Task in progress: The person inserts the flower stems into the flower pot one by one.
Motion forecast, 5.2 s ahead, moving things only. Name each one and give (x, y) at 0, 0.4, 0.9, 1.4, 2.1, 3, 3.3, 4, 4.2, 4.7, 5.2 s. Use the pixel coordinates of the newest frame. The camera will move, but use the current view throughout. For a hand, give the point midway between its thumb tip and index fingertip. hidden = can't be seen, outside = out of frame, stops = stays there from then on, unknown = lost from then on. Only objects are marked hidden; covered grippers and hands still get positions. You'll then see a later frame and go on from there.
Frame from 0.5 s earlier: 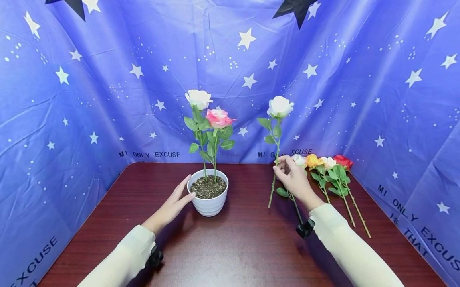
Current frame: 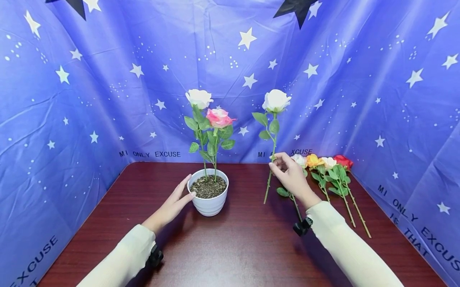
white rose: (275, 139) (268, 133) (254, 124) (242, 116) (227, 123) (217, 127) (218, 130) (222, 131) (219, 131) (216, 132) (221, 134)
right hand: (273, 163) (266, 157) (251, 151) (238, 146) (227, 150) (221, 154) (220, 159) (220, 163) (218, 164) (220, 166) (221, 168)

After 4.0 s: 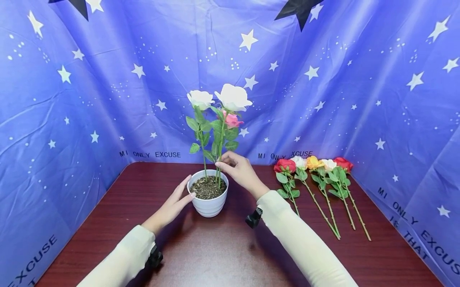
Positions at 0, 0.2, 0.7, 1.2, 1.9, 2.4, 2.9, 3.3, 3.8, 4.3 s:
white rose: (222, 132) (219, 132) (217, 133) (221, 135) (219, 136) (214, 137) (217, 136) (224, 135) stops

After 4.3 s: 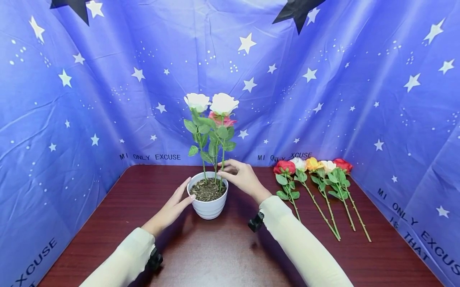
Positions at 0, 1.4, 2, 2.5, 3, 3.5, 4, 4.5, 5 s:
red rose: (290, 191) (290, 191) (290, 191) (290, 191) (290, 192) (289, 190) (288, 183) (285, 172) (278, 160)
right hand: (220, 170) (258, 179) (281, 185) (291, 190) (293, 197) (292, 196) (290, 188) (287, 179) (280, 172)

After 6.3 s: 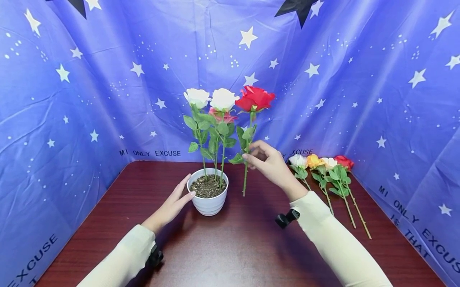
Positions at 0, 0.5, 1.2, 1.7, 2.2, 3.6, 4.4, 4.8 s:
red rose: (249, 137) (232, 130) (209, 135) (199, 138) (195, 144) (194, 148) stops
right hand: (249, 155) (231, 148) (210, 151) (200, 152) (198, 156) (197, 163) stops

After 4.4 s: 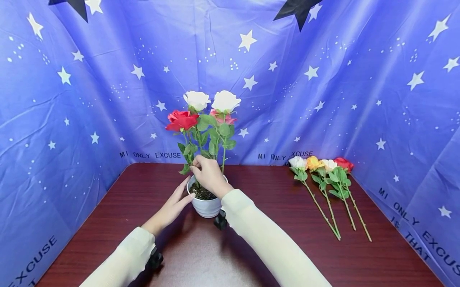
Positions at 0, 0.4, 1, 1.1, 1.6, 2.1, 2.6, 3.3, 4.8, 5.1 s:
right hand: (194, 168) (197, 168) (195, 169) (196, 169) (196, 169) (198, 169) (197, 167) (196, 167) (224, 172) (239, 171)

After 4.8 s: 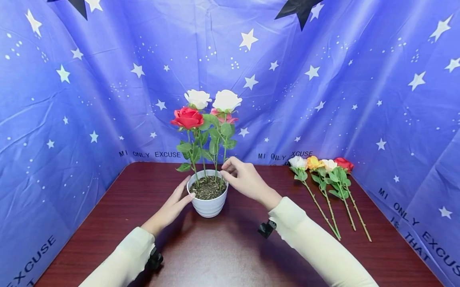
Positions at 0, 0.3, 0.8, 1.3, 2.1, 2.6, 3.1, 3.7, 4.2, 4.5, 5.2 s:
white rose: (308, 190) (308, 190) (308, 190) (308, 190) (308, 190) (309, 191) (307, 192) (303, 192) (304, 189) (303, 187) (303, 176)
right hand: (225, 172) (240, 171) (266, 171) (292, 173) (311, 186) (315, 193) (314, 199) (310, 199) (309, 195) (309, 192) (306, 182)

